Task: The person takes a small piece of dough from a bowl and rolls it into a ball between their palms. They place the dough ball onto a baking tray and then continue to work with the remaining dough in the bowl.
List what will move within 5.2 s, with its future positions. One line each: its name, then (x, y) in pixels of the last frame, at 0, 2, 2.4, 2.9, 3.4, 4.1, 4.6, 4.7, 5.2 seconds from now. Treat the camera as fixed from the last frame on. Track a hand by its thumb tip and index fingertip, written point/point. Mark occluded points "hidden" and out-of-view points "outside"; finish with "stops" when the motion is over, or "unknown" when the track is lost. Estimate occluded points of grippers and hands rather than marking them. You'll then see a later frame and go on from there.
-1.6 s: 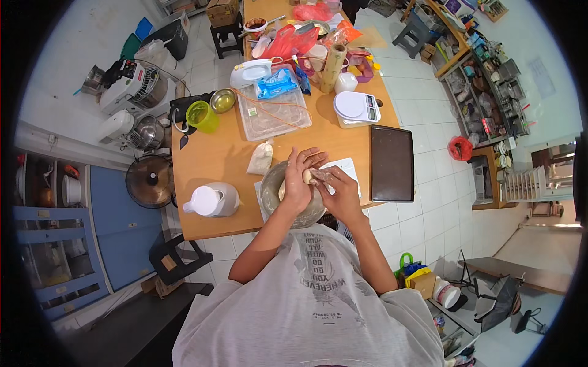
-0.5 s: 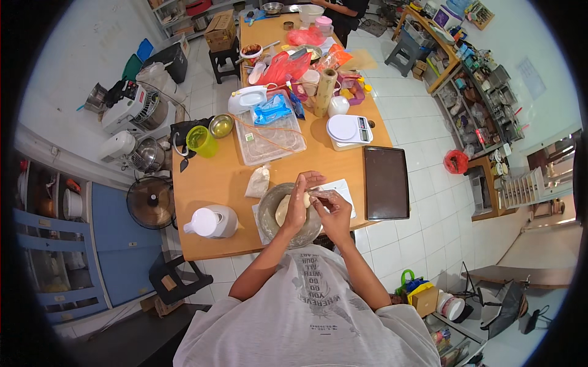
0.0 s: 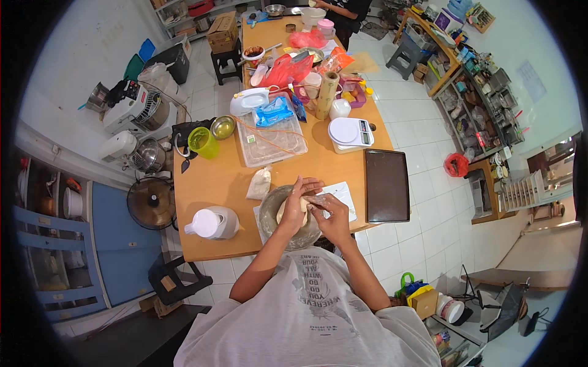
small dough ball: (304, 205) (301, 203) (304, 207) (302, 210) (298, 213) (292, 215) (298, 214) stops
left hand: (297, 177)/(316, 180) (294, 171)/(317, 174) (300, 176)/(322, 184) (298, 180)/(319, 186) (295, 179)/(317, 185) (287, 184)/(305, 188) (293, 182)/(311, 186) (297, 183)/(315, 189) (290, 181)/(309, 186)
right hand: (312, 209)/(310, 196) (309, 211)/(308, 200) (313, 216)/(309, 205) (310, 217)/(308, 208) (306, 217)/(307, 209) (303, 219)/(298, 211) (306, 218)/(305, 208) stops

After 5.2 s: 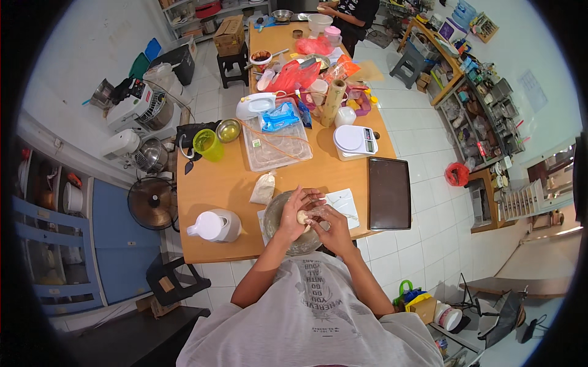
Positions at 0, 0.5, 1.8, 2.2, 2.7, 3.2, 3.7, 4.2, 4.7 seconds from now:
small dough ball: (302, 217) (297, 211) (306, 213) (321, 210) (357, 215) (368, 226) (375, 241) hidden hidden
left hand: (296, 186)/(315, 192) (283, 182)/(307, 181) (296, 187)/(316, 190) (311, 183)/(327, 184) (346, 189)/(362, 189) (359, 202)/(371, 203) (372, 214)/(394, 209) (374, 217)/(389, 195) (342, 224)/(343, 197)
right hand: (311, 222)/(310, 213) (305, 215)/(304, 211) (316, 216)/(313, 209) (329, 211)/(329, 207) (366, 225)/(367, 215) (375, 235)/(378, 223) (382, 239)/(378, 233) (383, 222)/(390, 199) (350, 226)/(343, 202)

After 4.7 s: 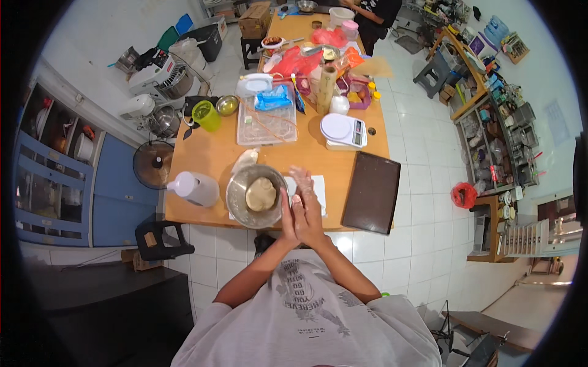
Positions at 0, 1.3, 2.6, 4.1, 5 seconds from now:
left hand: (284, 198)/(301, 175) (218, 159)/(248, 154) unknown
right hand: (291, 202)/(291, 177) (224, 169)/(229, 148) (202, 169)/(201, 146) (205, 171)/(201, 152) (193, 168)/(199, 144)

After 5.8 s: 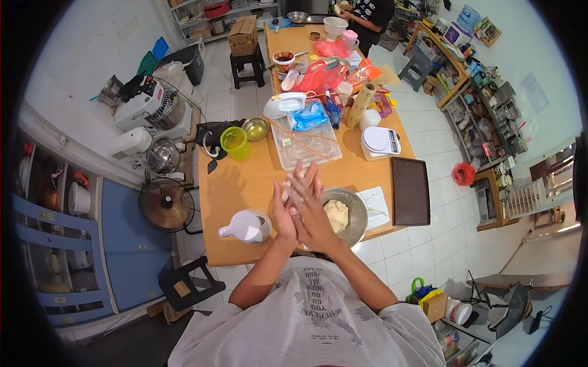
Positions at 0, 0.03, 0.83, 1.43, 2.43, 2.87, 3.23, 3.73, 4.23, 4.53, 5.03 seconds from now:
small dough ball: hidden hidden (331, 214) (407, 247) (450, 223) (428, 189) (399, 167) (393, 162) (394, 162) (377, 164) (377, 164)
dark baking tray: (411, 192) (411, 192) (411, 192) (411, 192) (411, 192) (411, 192) (406, 193) (407, 193) (406, 193) (407, 193) (398, 190)
left hand: (278, 186)/(302, 164) (277, 185)/(300, 161) (315, 182)/(344, 171) (400, 218)/(409, 218) (436, 206)/(436, 213) (404, 188)/(404, 192) (391, 191)/(384, 185) (389, 191)/(385, 184) (388, 192)/(384, 188) (388, 192)/(385, 189) (378, 199)/(374, 193)
right hand: (292, 213)/(287, 184) (290, 217)/(285, 188) (327, 232)/(333, 206) (400, 254)/(403, 240) (443, 227)/(443, 221) (424, 193)/(420, 189) (395, 171)/(395, 166) (391, 166)/(391, 162) (392, 169)/(393, 163) (391, 171)/(392, 163) (413, 179)/(414, 172)

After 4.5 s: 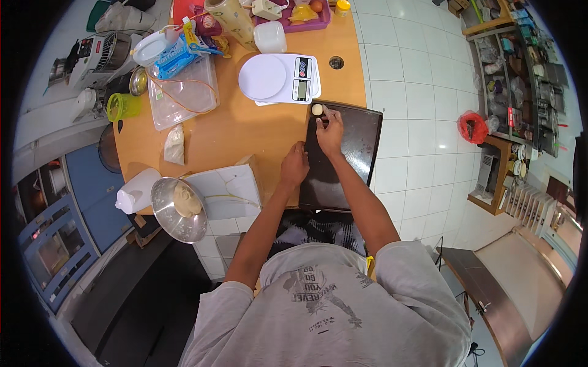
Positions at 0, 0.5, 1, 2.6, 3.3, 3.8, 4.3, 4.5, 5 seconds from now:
dark baking tray: (340, 157) (320, 152) (319, 152) stops
left hand: (305, 152)/(303, 145) (289, 158)/(286, 147) (285, 156)/(281, 145) (289, 230)/(289, 221) (210, 248)/(210, 240) (179, 236)/(180, 229) (161, 194)/(156, 182) (172, 182)/(169, 170) (171, 184)/(172, 177)
right hand: (320, 118)/(325, 105) (354, 140)/(359, 129) (358, 154)/(360, 145) (344, 224)/(341, 218) (234, 226)/(230, 219) (204, 215)/(202, 196) (198, 215)/(201, 189) (195, 220)/(200, 191) (188, 221)/(197, 188)

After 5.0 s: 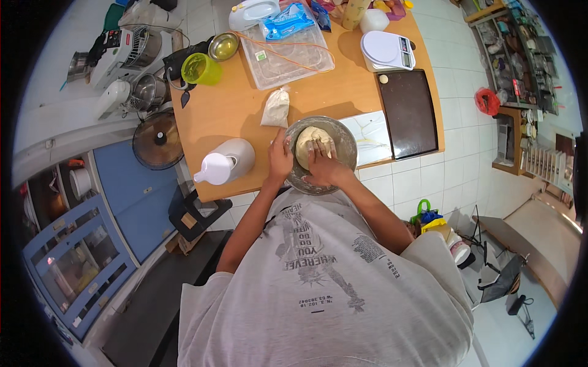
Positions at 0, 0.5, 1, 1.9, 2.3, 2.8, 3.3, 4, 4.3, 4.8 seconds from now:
left hand: (286, 139)/(288, 132) (287, 133)/(289, 123) (288, 134)/(288, 127) (289, 132)/(291, 122) (290, 130)/(289, 125) (293, 131)/(291, 126) (294, 126)/(294, 116) (289, 134)/(288, 124) stops
right hand: (303, 180)/(311, 145) (313, 165)/(319, 144) (311, 173)/(317, 151) (317, 139)/(317, 132) (311, 148)/(316, 131) (320, 176)/(320, 159) (318, 161)/(317, 149) (304, 150)/(303, 138) (322, 180)/(317, 162) (310, 180)/(311, 158)

